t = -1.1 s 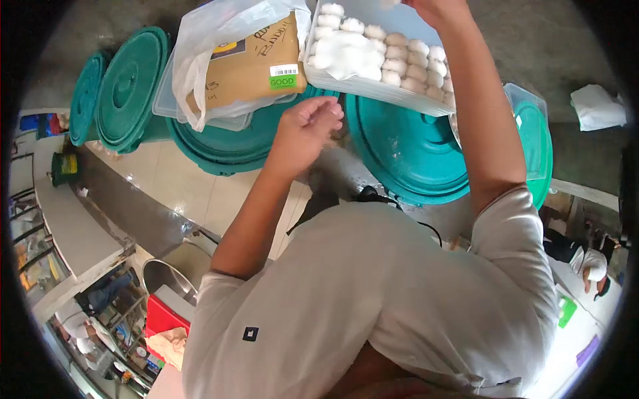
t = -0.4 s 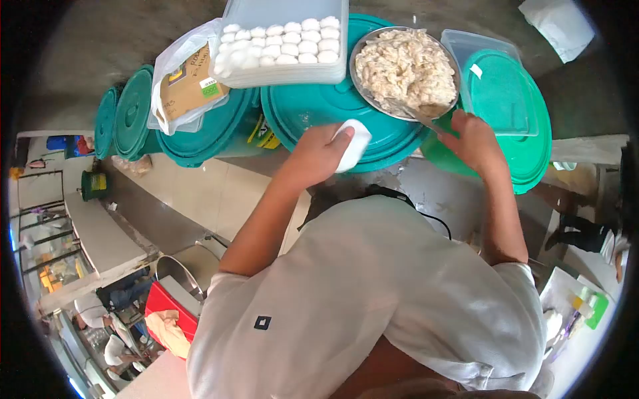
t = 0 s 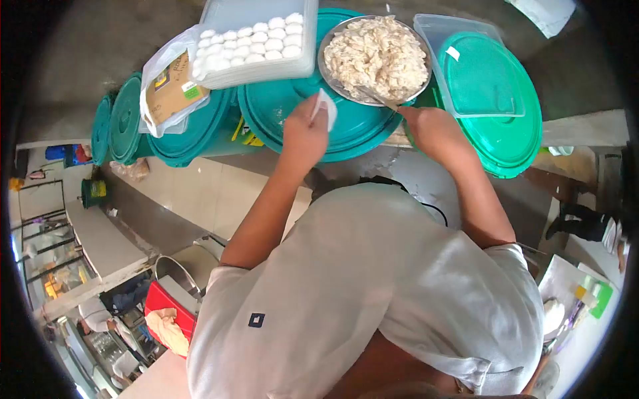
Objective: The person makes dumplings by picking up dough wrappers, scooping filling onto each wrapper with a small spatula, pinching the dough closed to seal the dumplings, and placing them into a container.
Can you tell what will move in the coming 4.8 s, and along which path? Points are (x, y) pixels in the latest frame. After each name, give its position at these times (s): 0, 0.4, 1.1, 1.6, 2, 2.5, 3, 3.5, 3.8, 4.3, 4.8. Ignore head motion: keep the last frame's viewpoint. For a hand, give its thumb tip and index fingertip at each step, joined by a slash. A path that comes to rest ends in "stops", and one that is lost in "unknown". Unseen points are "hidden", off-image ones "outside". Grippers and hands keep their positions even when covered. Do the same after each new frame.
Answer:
round white dough wrapper: (326, 110) (331, 115) (335, 109) (339, 108) (337, 102) (326, 99) (339, 97) (343, 97) (335, 98) (344, 100) (347, 107)
small metal spatula: (382, 101) (391, 97) (383, 99) (381, 100) (377, 103) (367, 110) (371, 110) (388, 101) (374, 110) hidden hidden
left hand: (325, 105)/(322, 98) (321, 93)/(329, 95) (324, 83)/(335, 85) (327, 81)/(338, 82) (322, 74)/(335, 77) (307, 77)/(326, 77) (322, 71)/(341, 73) (324, 69)/(343, 71) (315, 71)/(337, 74) (313, 70)/(350, 71) (329, 87)/(347, 90)
right hand: (415, 122)/(406, 111) (412, 113)/(403, 105) (405, 111)/(397, 108) (406, 112)/(394, 105) (400, 117)/(389, 110) (400, 135)/(391, 121) (405, 131)/(396, 121) (416, 125)/(408, 112) (409, 131)/(401, 120) (370, 127)/(374, 107) (368, 120)/(369, 114)

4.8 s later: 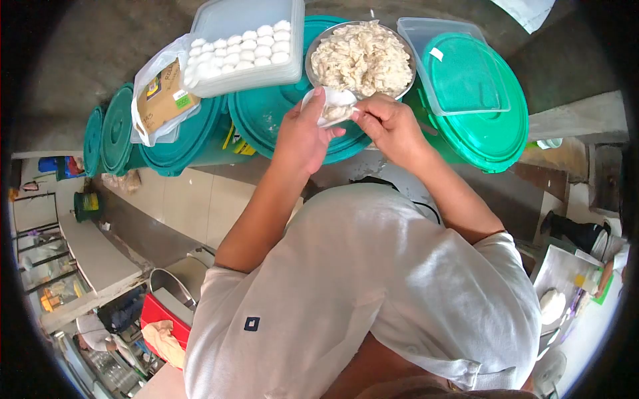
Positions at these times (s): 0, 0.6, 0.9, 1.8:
round white dough wrapper: (334, 107) (341, 112) (341, 111) (345, 119)
left hand: (316, 89)/(334, 91) (356, 119)/(356, 110) (347, 111)/(352, 108) (353, 117)/(352, 115)

